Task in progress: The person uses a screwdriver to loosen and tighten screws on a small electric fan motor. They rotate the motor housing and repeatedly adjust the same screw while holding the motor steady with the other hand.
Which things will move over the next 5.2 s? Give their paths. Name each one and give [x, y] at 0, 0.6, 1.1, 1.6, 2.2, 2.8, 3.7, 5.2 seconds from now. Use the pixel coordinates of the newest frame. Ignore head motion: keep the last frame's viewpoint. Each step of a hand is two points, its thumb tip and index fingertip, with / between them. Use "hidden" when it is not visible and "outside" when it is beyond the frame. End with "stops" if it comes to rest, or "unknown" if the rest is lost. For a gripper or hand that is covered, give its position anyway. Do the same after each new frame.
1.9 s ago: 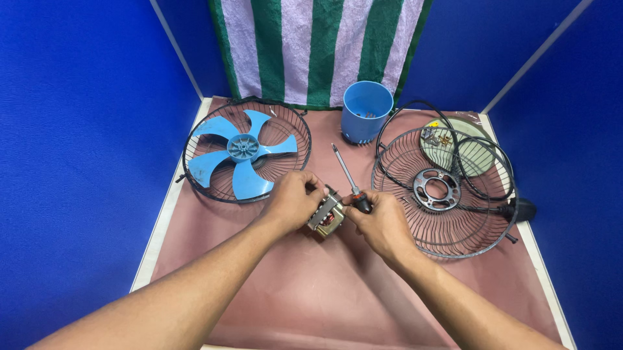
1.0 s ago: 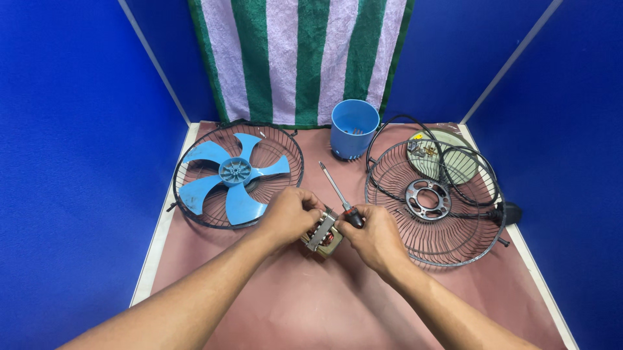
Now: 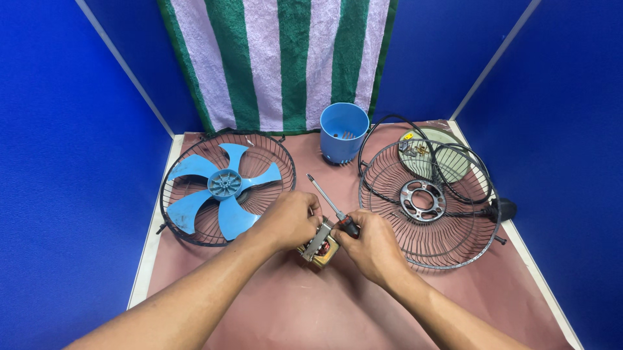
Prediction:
small metal fan motor: [319, 243] [319, 243] [318, 243] [317, 245] [317, 244] [317, 242] [318, 243] [334, 222]
screwdriver with black and red handle: [337, 212] [335, 211] [335, 211] [335, 211] [335, 210] [335, 211] [335, 212] [380, 219]
left hand: [317, 220]/[314, 219] [314, 216]/[313, 215] [319, 218]/[312, 219] [317, 222]/[313, 221] [318, 220]/[316, 221] [319, 216]/[317, 220] [318, 222]/[318, 221] [338, 232]/[324, 203]
right hand: [335, 233]/[342, 230] [335, 232]/[340, 227] [336, 232]/[340, 228] [335, 232]/[340, 228] [336, 231]/[339, 227] [335, 231]/[341, 227] [336, 233]/[341, 231] [390, 244]/[384, 213]

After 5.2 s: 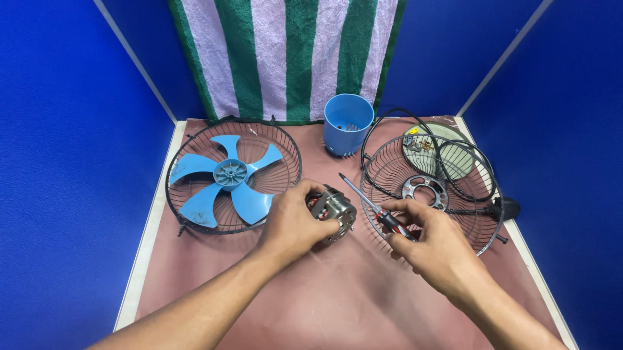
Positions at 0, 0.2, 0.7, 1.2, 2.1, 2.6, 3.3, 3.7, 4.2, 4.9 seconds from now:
small metal fan motor: [332, 213] [344, 217] [319, 219] [326, 221] [332, 216] [331, 217] [331, 214] stops
screwdriver with black and red handle: [378, 211] [380, 202] [375, 213] [369, 221] [380, 231] [377, 223] [379, 217] stops
left hand: [336, 223]/[322, 194] [347, 230]/[340, 199] [318, 228]/[314, 197] [327, 224]/[318, 198] [333, 214]/[322, 194] [336, 216]/[321, 195] stops
right hand: [387, 236]/[382, 205] [390, 230]/[389, 206] [388, 237]/[384, 215] [381, 245]/[380, 224] [395, 253]/[390, 232] [394, 245]/[385, 224] [397, 242]/[395, 225] [394, 243]/[397, 234] [396, 230]/[397, 233] [388, 232]/[395, 226]

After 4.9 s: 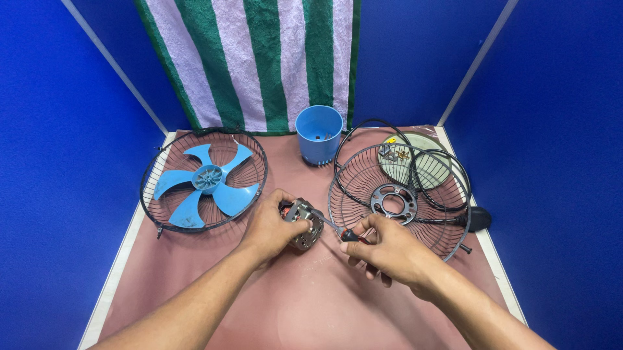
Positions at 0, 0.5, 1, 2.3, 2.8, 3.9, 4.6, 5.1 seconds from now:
right hand: [345, 247]/[356, 241] [351, 251]/[354, 241] [344, 254]/[349, 242] [345, 238]/[349, 248] [342, 242]/[355, 240] [352, 231]/[356, 253] [355, 231]/[364, 253] [350, 244]/[363, 233]

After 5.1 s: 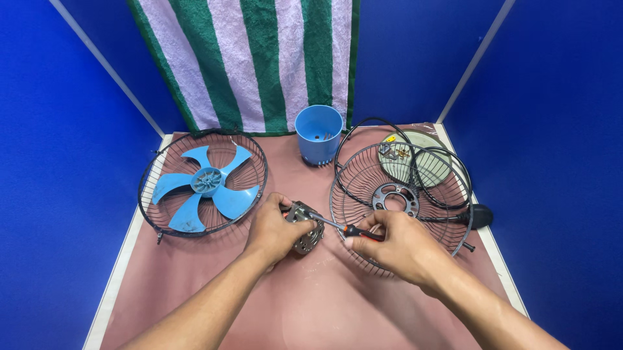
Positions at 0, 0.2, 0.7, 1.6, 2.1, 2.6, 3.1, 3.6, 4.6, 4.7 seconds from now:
screwdriver with black and red handle: [343, 228] [341, 229] [339, 237] [328, 240] [330, 233] [328, 234] stops
right hand: [352, 245]/[365, 233] [354, 236]/[370, 252] [352, 240]/[355, 257] [335, 264]/[359, 257] [343, 247]/[361, 254] [343, 233]/[343, 249] [330, 251]/[348, 248] [334, 256]/[349, 257] [338, 246]/[343, 262] [331, 263]/[353, 259]

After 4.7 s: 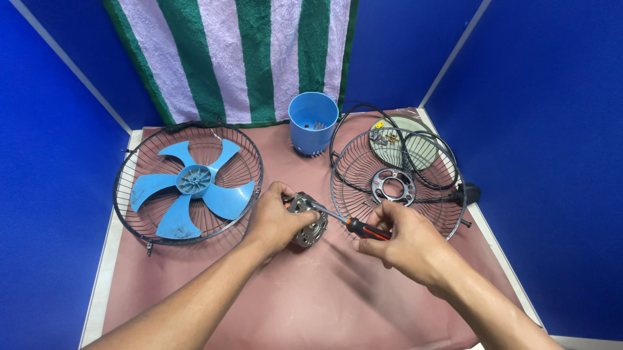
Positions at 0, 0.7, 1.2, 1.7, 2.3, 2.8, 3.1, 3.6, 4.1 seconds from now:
right hand: [353, 244]/[372, 237] [360, 231]/[374, 245] [361, 225]/[373, 243] [360, 224]/[374, 247] [360, 234]/[375, 226] [360, 230]/[379, 228] [354, 242]/[373, 234] [363, 240]/[377, 234] [364, 228]/[381, 239]

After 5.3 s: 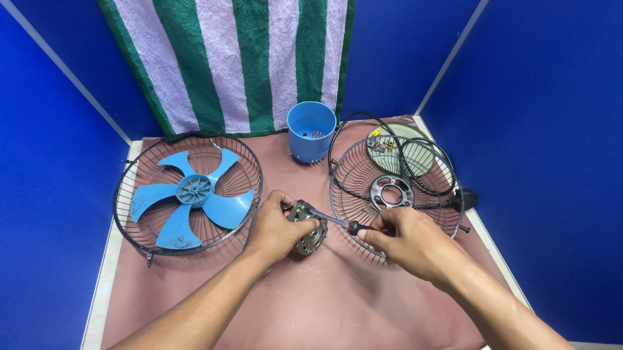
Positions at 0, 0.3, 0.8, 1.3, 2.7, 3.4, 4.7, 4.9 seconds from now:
screwdriver with black and red handle: [345, 225] [346, 225] [346, 222] [346, 223] [352, 209] [352, 208] [348, 211] [348, 212]
right hand: [359, 235]/[379, 249] [360, 244]/[378, 240] [363, 237]/[378, 238] [364, 229]/[378, 247] [370, 226]/[379, 212] [373, 209]/[389, 226] [365, 220]/[384, 231] [368, 217]/[382, 235]

